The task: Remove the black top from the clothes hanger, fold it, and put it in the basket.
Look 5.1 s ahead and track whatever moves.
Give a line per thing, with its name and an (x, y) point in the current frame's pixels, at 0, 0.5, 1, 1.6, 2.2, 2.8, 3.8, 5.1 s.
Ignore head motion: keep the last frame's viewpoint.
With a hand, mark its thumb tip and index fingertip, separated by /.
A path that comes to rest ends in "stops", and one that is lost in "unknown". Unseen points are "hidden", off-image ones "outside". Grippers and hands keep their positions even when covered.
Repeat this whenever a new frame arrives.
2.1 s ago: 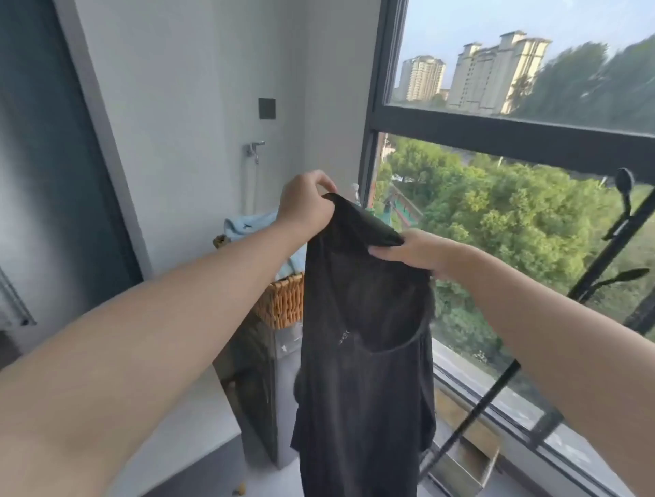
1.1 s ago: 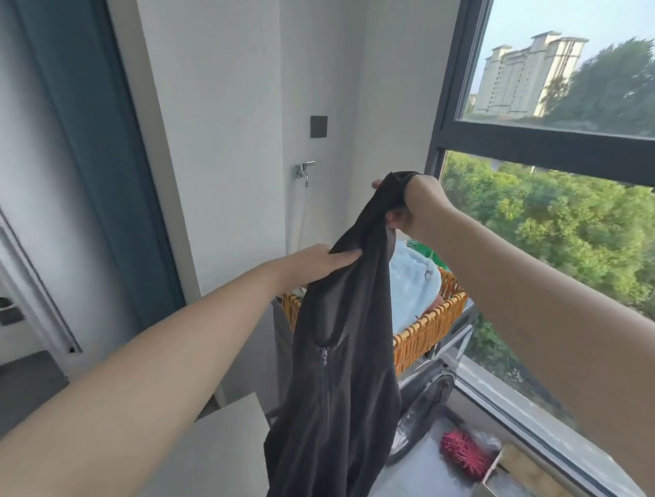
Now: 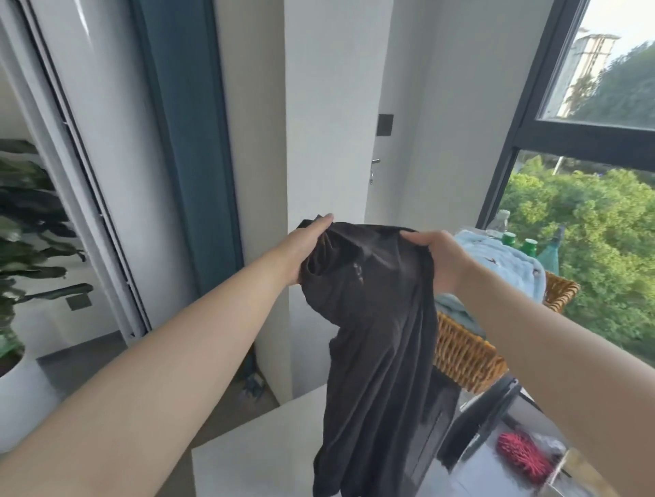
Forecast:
black hooded top: (379, 354) (342, 341) (367, 329) (386, 314) (368, 336) (340, 343) (299, 410) (305, 477)
left hand: (337, 214)/(348, 235) (303, 243)/(345, 268) (333, 245)/(346, 230) (320, 216)/(348, 213) (319, 231)/(344, 226) (303, 266)/(300, 265) (279, 306)/(276, 314) (299, 479)/(308, 446)
right hand: (399, 239)/(384, 247) (397, 193)/(385, 201) (447, 232)/(433, 226) (492, 218)/(453, 206) (463, 256)/(450, 258) (391, 275)/(418, 275) (338, 309)/(346, 311) (359, 466)/(357, 451)

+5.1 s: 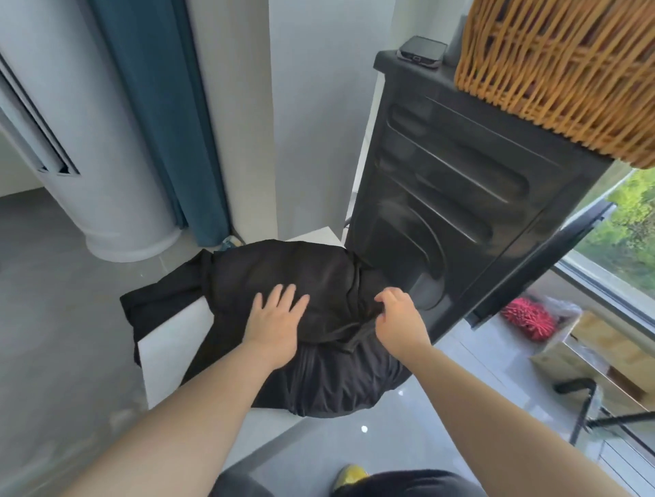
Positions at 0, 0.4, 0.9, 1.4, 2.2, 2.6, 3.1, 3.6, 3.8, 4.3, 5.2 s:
black hooded top: (302, 323) (287, 324) (287, 325) (306, 332) (300, 327) (309, 329) (298, 331) (359, 354) (334, 332) (296, 327) (271, 334)
left hand: (293, 324)/(306, 286) (362, 355)/(351, 314) (363, 358)/(352, 314) (435, 363)/(433, 344) (426, 327)/(437, 305) (477, 286)/(451, 286) (481, 300)/(458, 260) (442, 243)/(456, 250) (370, 217)/(377, 220) (267, 277)/(263, 246) (209, 286)/(223, 281)
right hand: (381, 311)/(376, 295) (408, 351)/(406, 312) (435, 329)/(432, 336) (462, 291)/(456, 294) (497, 365)/(473, 349) (519, 264)/(516, 274) (506, 256)/(478, 258) (450, 337)/(437, 318) (443, 288)/(442, 300) (355, 264)/(362, 244) (277, 320)/(285, 292)

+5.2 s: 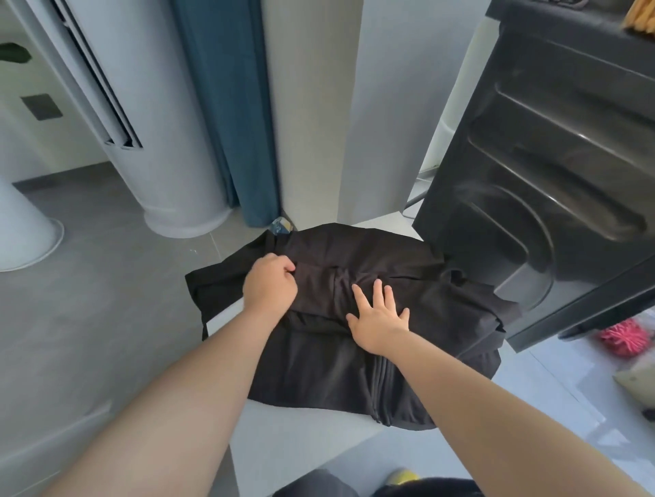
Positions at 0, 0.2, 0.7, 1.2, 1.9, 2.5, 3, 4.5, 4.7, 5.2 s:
black hooded top: (343, 328) (338, 327) (338, 327) (361, 323) (362, 325) (361, 324) (387, 329) (389, 323) (396, 321) (391, 330)
left hand: (279, 270)/(292, 266) (244, 274)/(239, 270) (224, 274)/(229, 274) (319, 319)/(325, 311) (293, 310)/(302, 294) (286, 235)/(284, 244) (349, 309)/(369, 303) (307, 307)/(320, 290) (298, 254)/(296, 253) (366, 301)/(372, 272)
right hand: (349, 313)/(356, 282) (342, 317)/(355, 283) (340, 318)/(354, 283) (400, 292)/(385, 291) (342, 273)/(334, 268) (346, 285)/(341, 283) (469, 274)/(456, 266) (496, 215)/(481, 214) (526, 200)/(519, 193) (446, 287)/(446, 269)

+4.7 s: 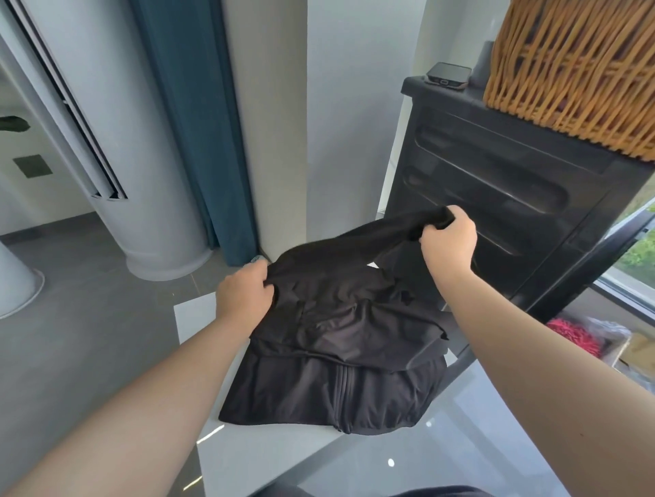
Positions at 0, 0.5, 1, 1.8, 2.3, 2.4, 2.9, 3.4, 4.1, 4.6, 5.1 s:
black hooded top: (343, 333) (347, 345) (339, 338) (342, 348) (335, 341) (336, 342) (335, 337) (333, 331) (354, 372) (343, 355) (340, 358)
left hand: (262, 282)/(259, 281) (324, 320)/(329, 296) (295, 309)/(307, 286) (322, 333)/(340, 305) (335, 371)/(340, 347) (341, 377)/(339, 348) (383, 418)/(357, 358) (317, 399)/(333, 371) (284, 371)/(302, 374) (328, 330)/(334, 309) (279, 289)/(275, 291)
right hand: (433, 228)/(428, 223) (390, 303)/(391, 289) (379, 320)/(374, 316) (376, 359)/(394, 360) (386, 448)/(364, 379) (396, 432)/(363, 374) (397, 380)/(387, 376) (407, 372)/(395, 368) (392, 331)/(386, 338) (364, 300)/(363, 287) (387, 296)/(384, 296)

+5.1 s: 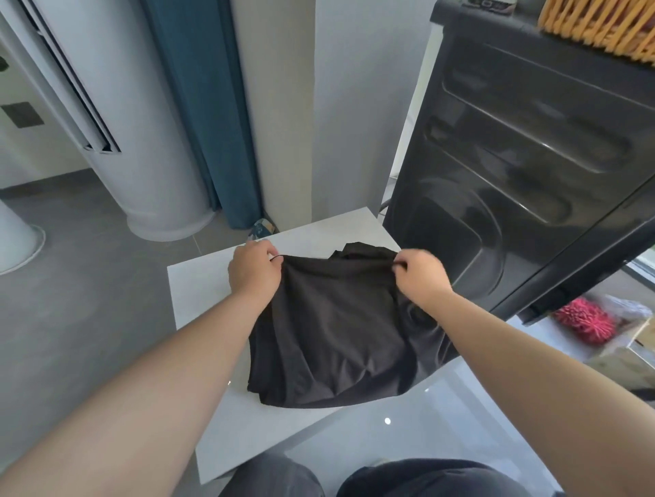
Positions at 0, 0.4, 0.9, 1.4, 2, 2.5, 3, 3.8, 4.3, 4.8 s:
black hooded top: (343, 328) (341, 328) (338, 321) (333, 322) (330, 328) (337, 326) (340, 322) (366, 279) outside hidden
left hand: (279, 253)/(275, 255) (300, 314)/(274, 343) (251, 348)/(255, 352) (278, 294)/(257, 286) (277, 282)/(273, 266) (328, 302)/(320, 270) (329, 302)/(321, 270) (339, 255)/(334, 236) outside/(392, 12) outside
right hand: (397, 264)/(394, 264) (377, 284)/(374, 270) (368, 333)/(371, 311) (364, 314)/(365, 285) (362, 286)/(363, 259) (384, 289)/(418, 279) (379, 283)/(396, 294) (392, 240)/(380, 235) outside unknown

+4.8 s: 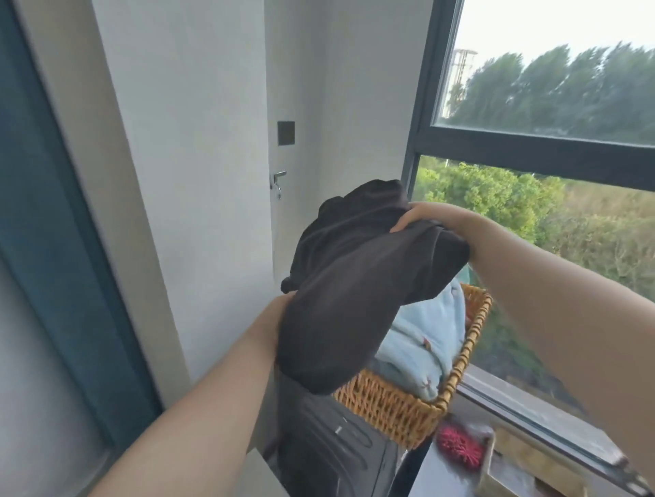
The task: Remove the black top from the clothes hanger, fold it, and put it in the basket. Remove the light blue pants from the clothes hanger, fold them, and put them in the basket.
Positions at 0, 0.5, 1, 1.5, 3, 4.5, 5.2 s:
black hooded top: (358, 282) (420, 266) (426, 276) (423, 296) (413, 325) (426, 310) (429, 303)
left hand: (312, 298)/(322, 303) (377, 266)/(377, 273) (390, 283)/(396, 284) (393, 248)/(387, 235) (394, 283)/(387, 272) (404, 280)/(394, 265) (626, 305)/(621, 262)
right hand: (390, 234)/(382, 234) (446, 229)/(435, 224) (447, 226)/(441, 229) (426, 238)/(429, 221) (414, 284)/(409, 274) (448, 283)/(449, 287) outside

